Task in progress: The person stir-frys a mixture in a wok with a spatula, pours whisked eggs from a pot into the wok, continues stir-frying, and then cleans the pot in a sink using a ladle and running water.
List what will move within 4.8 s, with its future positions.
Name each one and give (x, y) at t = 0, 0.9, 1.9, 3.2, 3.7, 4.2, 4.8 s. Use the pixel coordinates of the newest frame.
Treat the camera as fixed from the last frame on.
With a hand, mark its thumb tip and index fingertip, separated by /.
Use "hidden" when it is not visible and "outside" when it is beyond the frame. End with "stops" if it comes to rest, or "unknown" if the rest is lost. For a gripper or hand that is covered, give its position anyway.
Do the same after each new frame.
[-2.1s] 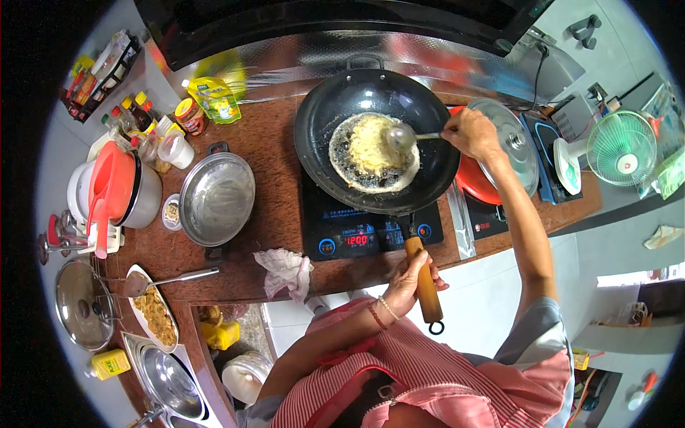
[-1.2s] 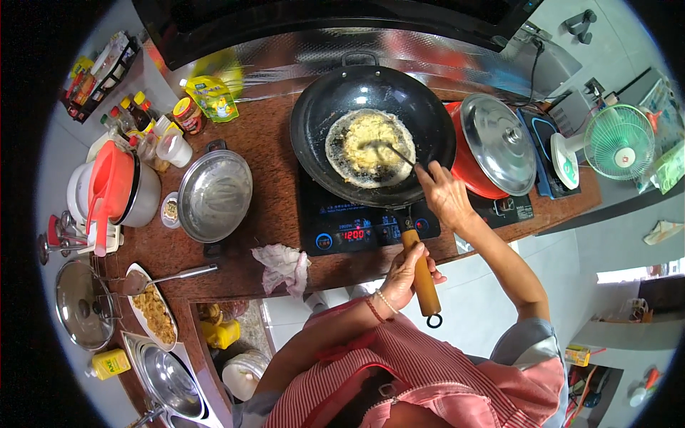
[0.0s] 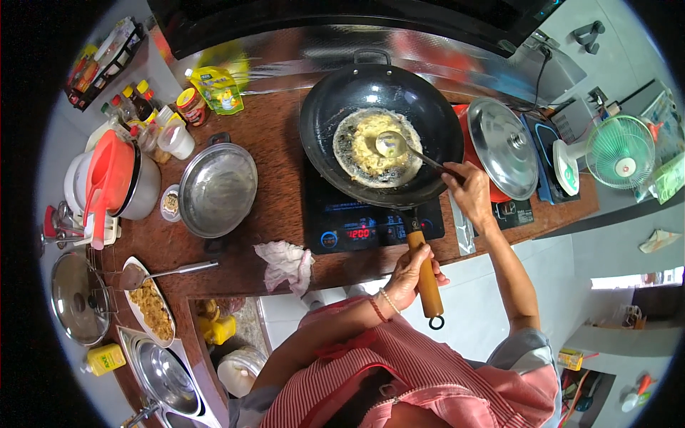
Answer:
steel ladle with dark handle: (417, 154) (418, 124) (421, 144) (426, 144) (414, 145) (350, 145) (220, 213)
left hand: (427, 245)/(432, 257) (427, 245)/(433, 258) (426, 244)/(432, 257) (378, 259)/(396, 269) (298, 290)/(317, 294) (280, 291)/(298, 293) (283, 294)/(304, 299)
right hand: (446, 176)/(447, 165) (441, 135)/(444, 131) (449, 142)/(451, 145) (465, 164)/(448, 177) (448, 165)/(438, 179) (396, 167)/(392, 176) (258, 240)/(256, 216)

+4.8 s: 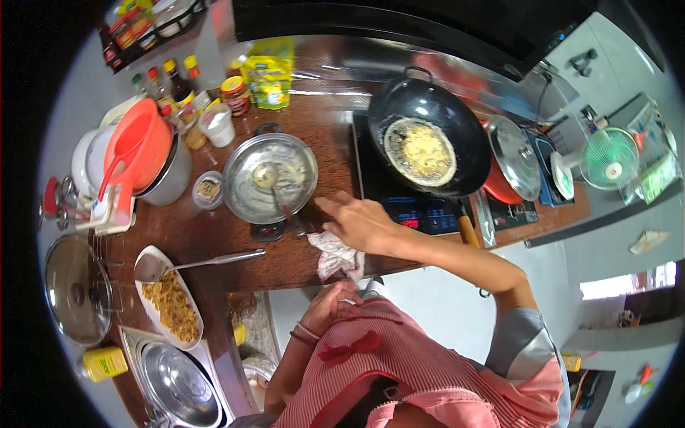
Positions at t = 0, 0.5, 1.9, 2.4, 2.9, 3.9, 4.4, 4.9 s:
black wok with wooden handle: (429, 137) (429, 137) (435, 164) (440, 147) (424, 143) (417, 140) stops
left hand: (339, 282)/(357, 287) (433, 253)/(444, 261) (427, 269)/(426, 280) (444, 239)/(444, 247) (446, 232)/(447, 242) (377, 181)/(371, 163) (376, 192)/(381, 191) (416, 112)/(408, 120)
right hand: (332, 222)/(328, 199) (519, 276)/(521, 264) (473, 279)/(467, 272) (467, 280)/(462, 274) (459, 282)/(454, 276) (423, 250)/(424, 221) (429, 286)/(424, 273) (430, 287)/(425, 274)

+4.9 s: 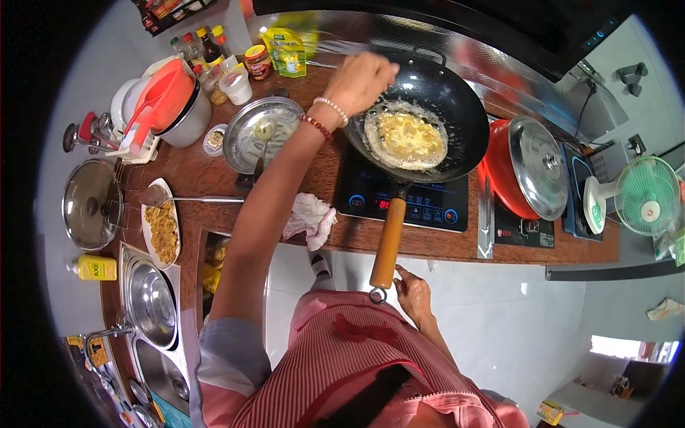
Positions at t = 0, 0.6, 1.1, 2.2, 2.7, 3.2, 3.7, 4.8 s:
pinkish-white cleaning cloth: (311, 218) (311, 218) (311, 218) (311, 218) (311, 218) (330, 214) (389, 186) (351, 96)
left hand: (390, 81)/(384, 91) (331, 135)/(337, 135) (386, 87)/(395, 89) (248, 189)/(246, 180) (285, 225)/(283, 215) (333, 215)/(330, 213) (374, 180)/(385, 180) (342, 93)/(356, 96)
right hand: (396, 282)/(396, 266) (388, 275)/(387, 262) (374, 273)/(374, 260) (378, 273)/(378, 264) (384, 287)/(384, 280) (421, 284)/(419, 277) (381, 258)/(406, 236) (389, 265)/(405, 243)

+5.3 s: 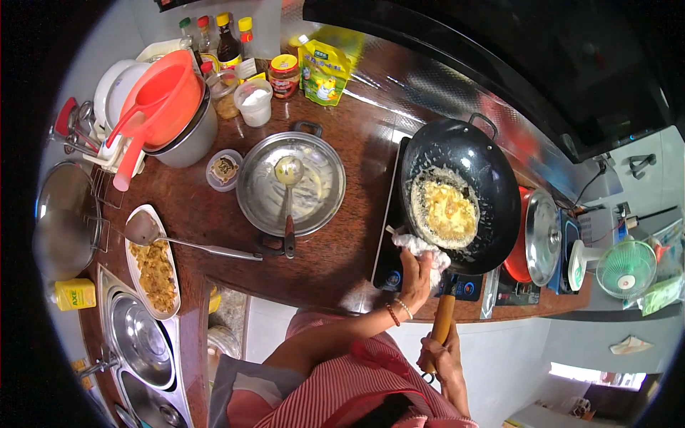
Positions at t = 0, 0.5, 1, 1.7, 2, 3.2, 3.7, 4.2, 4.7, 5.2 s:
pinkish-white cleaning cloth: (422, 250) (378, 126) (359, 121) (355, 203) (338, 253) (471, 323) (447, 344) (385, 349) (396, 261) (343, 257)
left hand: (427, 252)/(418, 244) (381, 134)/(376, 122) (364, 135)/(366, 130) (353, 227)/(361, 213) (340, 278)/(346, 265) (463, 327)/(465, 321) (416, 340)/(420, 333) (345, 341)/(350, 339) (293, 320)/(301, 320) (269, 310)/(278, 312)
right hand: (425, 341)/(438, 321) (429, 345)/(439, 323) (428, 351)/(437, 324) (433, 338)/(445, 312) (439, 335)/(440, 309) (454, 360)/(452, 351) (446, 349)/(448, 332) (385, 360)/(389, 340) (383, 281)/(399, 261) (341, 287)/(348, 257)

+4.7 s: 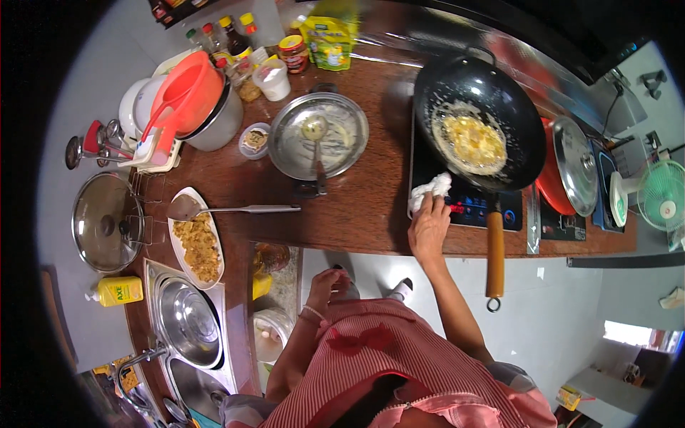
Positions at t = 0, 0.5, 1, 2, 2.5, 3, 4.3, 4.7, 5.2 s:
steel ladle with dark handle: (318, 154) (318, 154) (318, 154) (318, 154) (307, 159) (218, 364) (204, 396) (202, 393) (187, 380)
steel pot with black handles: (318, 136) (318, 136) (318, 136) (318, 132) (303, 145) (197, 360) (190, 398) (187, 395) (187, 402)
pinkish-white cleaning cloth: (429, 193) (378, 199) (377, 213) (377, 213) (377, 213) (377, 213) hidden hidden hidden
chrome faucet lever: hidden hidden hidden hidden hidden (150, 376) (153, 336) (149, 346) (149, 346)
left hand: (337, 272)/(345, 272) (313, 266)/(322, 267) (313, 262)/(322, 265) (293, 167)/(303, 168) (296, 200)/(295, 187) (226, 396)/(220, 384) (223, 416)/(221, 412) (220, 411)/(218, 406) (217, 416)/(214, 413)
right hand: (421, 216)/(432, 192) (380, 230)/(382, 197) (353, 245)/(354, 227) (549, 248)/(546, 239) (556, 212)/(552, 203) (432, 308)/(434, 281) (152, 325)/(156, 317) (207, 399)/(198, 386) (195, 376)/(195, 373)

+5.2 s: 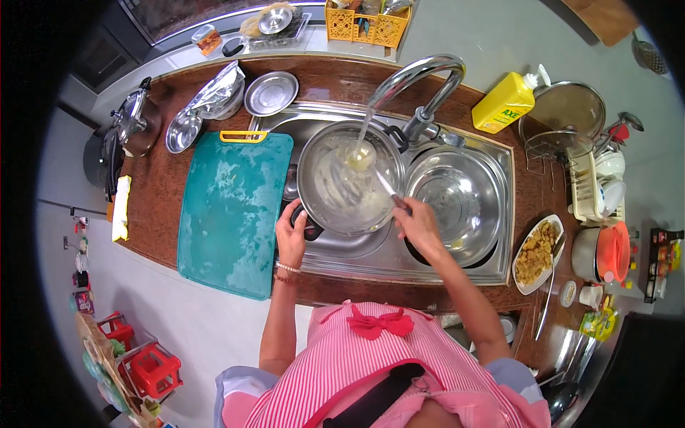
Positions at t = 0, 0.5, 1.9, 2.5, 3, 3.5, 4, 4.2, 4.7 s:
steel ladle with dark handle: (383, 182) (395, 193) (388, 171) (371, 213) (364, 186) (360, 189) (395, 181) (397, 208) (364, 229)
steel pot with black handles: (351, 178) (345, 176) (351, 189) (346, 179) (347, 185) (346, 196) (343, 199) (341, 194) (342, 187)
left hand: (305, 211)/(304, 199) (297, 201)/(296, 191) (300, 213)/(302, 204) (292, 204)/(295, 194) (294, 215)/(297, 206) (295, 220)/(297, 211) (291, 215)/(293, 206) stops
right hand: (398, 206)/(397, 202) (425, 224)/(422, 214) (405, 205)/(404, 188) (401, 235)/(398, 220) (456, 139)/(460, 135) (382, 213)/(390, 209) (436, 188)/(428, 178) (431, 224)/(430, 218) (403, 252)/(395, 234)

